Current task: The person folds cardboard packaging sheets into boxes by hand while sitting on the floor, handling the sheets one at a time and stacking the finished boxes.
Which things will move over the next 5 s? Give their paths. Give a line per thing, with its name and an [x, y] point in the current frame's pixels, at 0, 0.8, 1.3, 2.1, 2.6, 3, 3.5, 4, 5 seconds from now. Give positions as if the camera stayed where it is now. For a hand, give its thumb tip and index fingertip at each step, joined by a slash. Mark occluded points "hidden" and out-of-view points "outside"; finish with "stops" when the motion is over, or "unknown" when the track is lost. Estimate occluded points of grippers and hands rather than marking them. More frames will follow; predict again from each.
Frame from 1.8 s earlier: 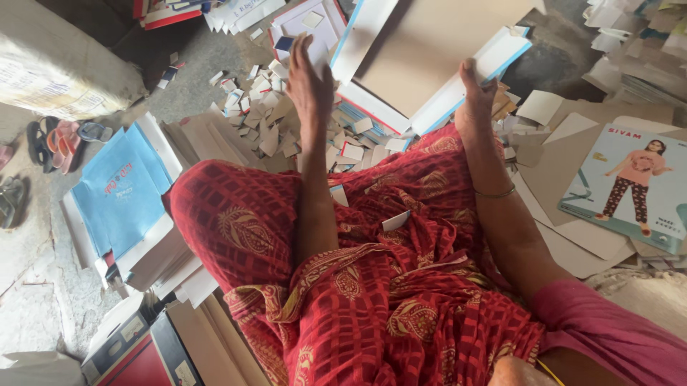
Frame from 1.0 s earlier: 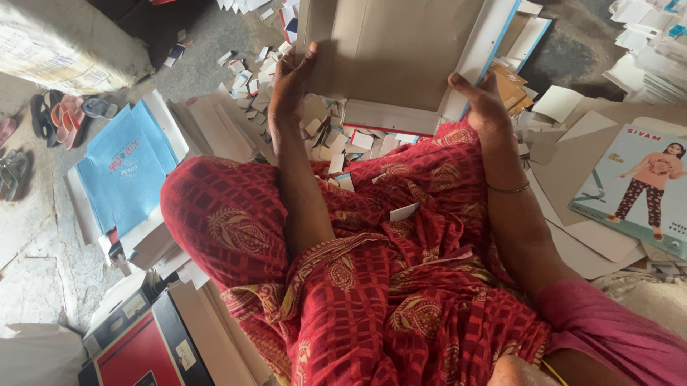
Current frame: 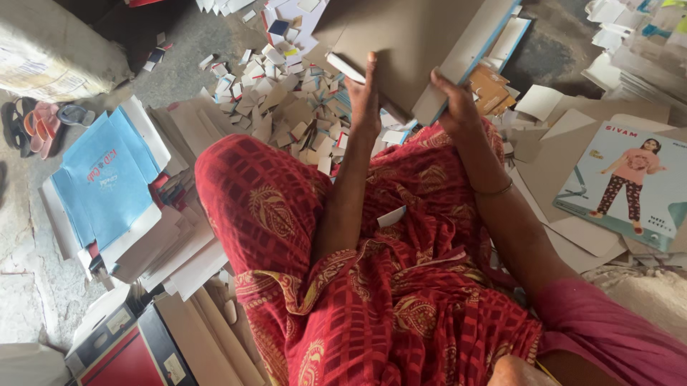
blue and red Kid Cub cardboard box sheet: [413, 45] [451, 44] [458, 42] [392, 51] [400, 54] [412, 47] [392, 40] [403, 69] [339, 81]
left hand: [372, 62]/[352, 64] [313, 77]/[313, 77] [415, 97]/[423, 97] [341, 62]/[296, 35] [347, 60]/[353, 61] [340, 58]/[340, 41] [293, 56]/[286, 44] [290, 66]/[304, 56] [343, 62]/[361, 52]
right hand: [436, 74]/[438, 60] [462, 59]/[471, 56] [468, 56]/[476, 49] [438, 75]/[447, 55] [471, 54]/[483, 30] [470, 46]/[465, 52] [468, 54]/[473, 49] [462, 55]/[479, 29] [478, 58]/[515, 22]

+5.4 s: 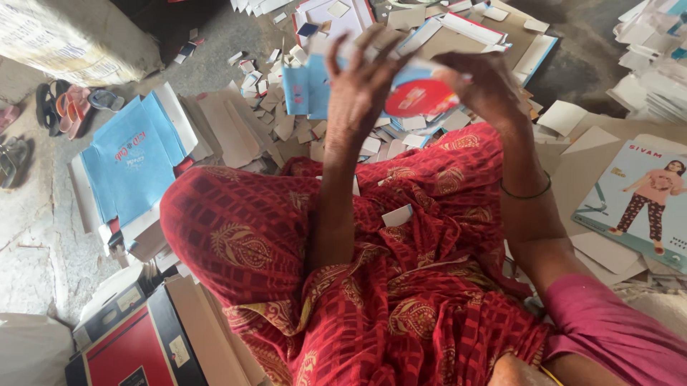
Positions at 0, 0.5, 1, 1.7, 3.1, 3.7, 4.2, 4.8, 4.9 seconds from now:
blue and red Kid Cub cardboard box sheet: [381, 86] [409, 45] [443, 35] [394, 28] [445, 63] [470, 64] [459, 32] [423, 21] [423, 19]
left hand: [403, 78]/[416, 57] [307, 85]/[282, 40] [359, 82]/[353, 58] [347, 62]/[343, 52] [380, 79]/[400, 60] [341, 66]/[370, 53] [363, 70]/[369, 59] [336, 69]/[338, 67] [338, 69]/[340, 66]
right hand: [438, 69]/[431, 60] [519, 31]/[535, 16] [536, 44]/[550, 33] [603, 42]/[571, 20] [633, 96]/outside [558, 65]/[570, 45] outside [544, 48]/outside [536, 42]/outside

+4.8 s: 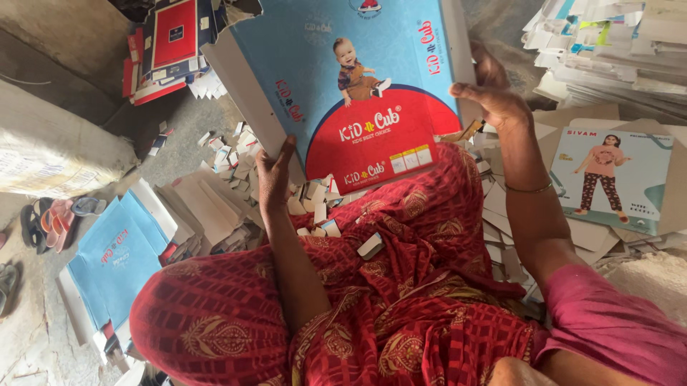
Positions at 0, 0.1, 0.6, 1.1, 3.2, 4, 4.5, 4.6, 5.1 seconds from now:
blue and red Kid Cub cardboard box sheet: [354, 86] [354, 84] [362, 61] [326, 31] [273, 144] [109, 277] [138, 268] stops
left hand: [291, 139]/[292, 136] [292, 139]/[294, 136] [302, 129]/[301, 122] [311, 127]/[311, 129] [138, 215]/[134, 213] [83, 335]/[75, 334] [105, 331]/[71, 333] [96, 329]/[61, 332] [145, 219]/[120, 209]
right hand: [458, 88]/[454, 40] [452, 83]/[459, 42] [505, 52]/[492, 21] [436, 105]/[447, 87] unknown

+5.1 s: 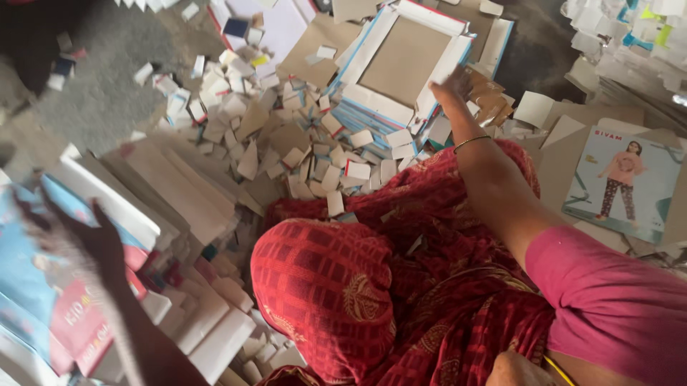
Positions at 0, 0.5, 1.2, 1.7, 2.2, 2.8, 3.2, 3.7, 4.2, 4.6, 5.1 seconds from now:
blue and red Kid Cub cardboard box sheet: [406, 62] [417, 73] [418, 79] [421, 44] [409, 72] [416, 80] [413, 92] [417, 106] [411, 99] [419, 104] [435, 77]
left hand: [98, 211]/[50, 196] [241, 149]/[217, 107] [371, 55]/outside [390, 58]/[349, 38] [366, 97]/[356, 87] [404, 91]/[358, 72] [462, 108]/[471, 49] [454, 117]/[452, 74] [439, 94]/[430, 90] [434, 99]/[447, 80] [495, 122]/[468, 105]
right hand: [428, 82]/[457, 62] [448, 88]/[482, 76] [477, 73]/[491, 52] [507, 81]/[514, 59] [500, 74]/[508, 57] [514, 83]/[503, 87] [503, 93]/[497, 100] [467, 115]/[464, 106] [473, 104]/[471, 97] [477, 96]/[474, 89] [503, 94]/[505, 84]

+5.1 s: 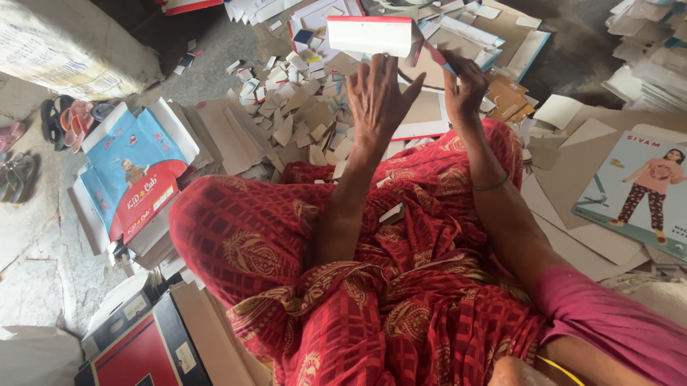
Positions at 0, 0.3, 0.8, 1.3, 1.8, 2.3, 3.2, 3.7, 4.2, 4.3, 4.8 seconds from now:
blue and red Kid Cub cardboard box sheet: [403, 54] [385, 56] [386, 63] [387, 70] [390, 75] [446, 40] [395, 66] [397, 69] [398, 63] [390, 64] [423, 92]
left hand: [416, 76]/[393, 61] [401, 66]/[394, 55] unknown
right hand: [444, 61]/[442, 51] [434, 67]/[429, 55] [413, 39]/[413, 28] [440, 33]/[444, 23] [441, 62]/[445, 57] [485, 28]/[489, 30] [457, 47]/[471, 41] [445, 67]/[457, 51] [455, 58]/[468, 47] [451, 63]/[483, 41] [399, 88]/[392, 63]

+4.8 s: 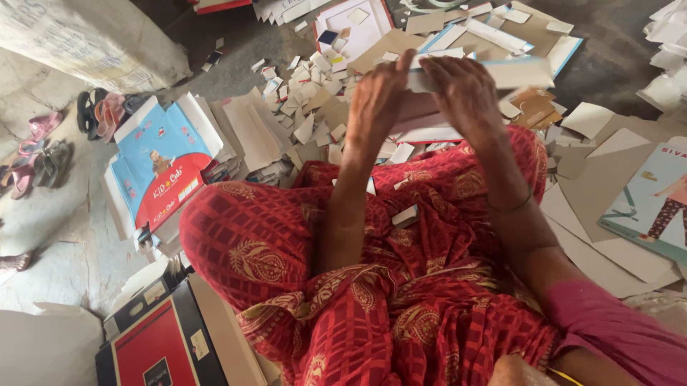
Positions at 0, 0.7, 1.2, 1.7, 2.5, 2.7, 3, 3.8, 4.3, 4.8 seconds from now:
blue and red Kid Cub cardboard box sheet: [451, 91] [449, 88] [454, 82] [450, 76] [482, 70] [481, 66] [483, 63] [447, 73] [423, 120] [419, 115]
left hand: [390, 71]/[398, 49] [373, 62]/[382, 51] [412, 89]/[377, 20] [380, 54]/[379, 44] [425, 83]/[387, 36] [419, 69]/[387, 23] [403, 55]/[391, 42] [360, 37]/[351, 32] [437, 71]/[430, 56] [433, 71]/[429, 59]
right hand: [427, 86]/[421, 60] [486, 61]/[470, 56] [499, 34]/[496, 21] [526, 24]/[532, 13] [562, 29]/[550, 18] [563, 23]/[552, 20] [563, 18]/[552, 14] [501, 43]/outside [472, 57]/[455, 50] [473, 47]/[456, 49]

